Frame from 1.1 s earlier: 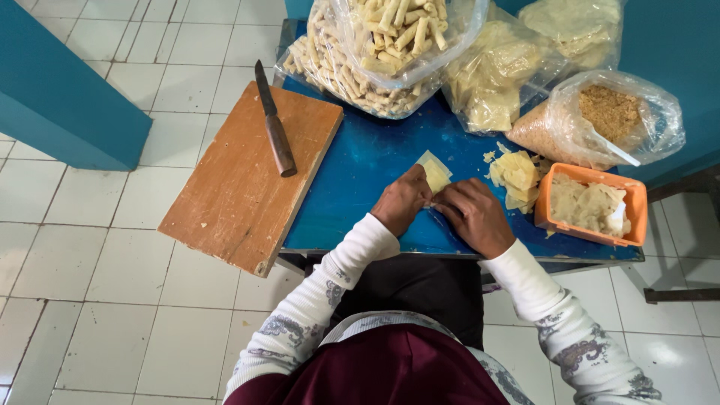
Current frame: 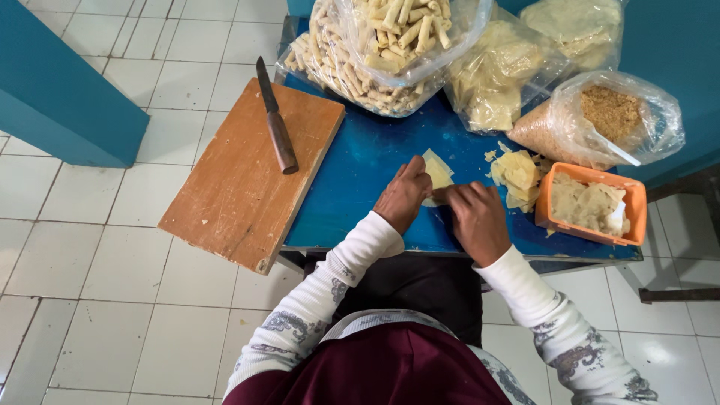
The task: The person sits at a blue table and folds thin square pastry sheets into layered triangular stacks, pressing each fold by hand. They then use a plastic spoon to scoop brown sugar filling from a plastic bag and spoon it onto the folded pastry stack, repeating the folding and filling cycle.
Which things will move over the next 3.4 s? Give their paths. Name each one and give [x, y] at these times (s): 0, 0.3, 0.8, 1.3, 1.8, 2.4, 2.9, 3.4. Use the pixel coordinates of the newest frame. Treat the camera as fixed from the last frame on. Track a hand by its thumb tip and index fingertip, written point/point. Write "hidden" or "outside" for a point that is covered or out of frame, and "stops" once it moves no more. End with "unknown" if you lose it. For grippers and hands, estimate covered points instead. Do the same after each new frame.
small rolled pastry wrapper: [431, 200] [432, 193] [438, 171] [445, 149] hidden hidden hidden hidden
white plastic spoon: [612, 147] [612, 147] [612, 147] [612, 147] [609, 145] [606, 143] [623, 136] [626, 136]
left hand: [429, 190]/[425, 191] [424, 207]/[425, 189] [427, 222]/[427, 203] stops
right hand: [450, 202]/[439, 195] [449, 205]/[439, 189] [460, 175]/[426, 143] [448, 149]/[444, 115] [586, 30]/[579, 11] [628, 161]/[632, 163] [654, 170]/[648, 167] [658, 161]/[654, 156]

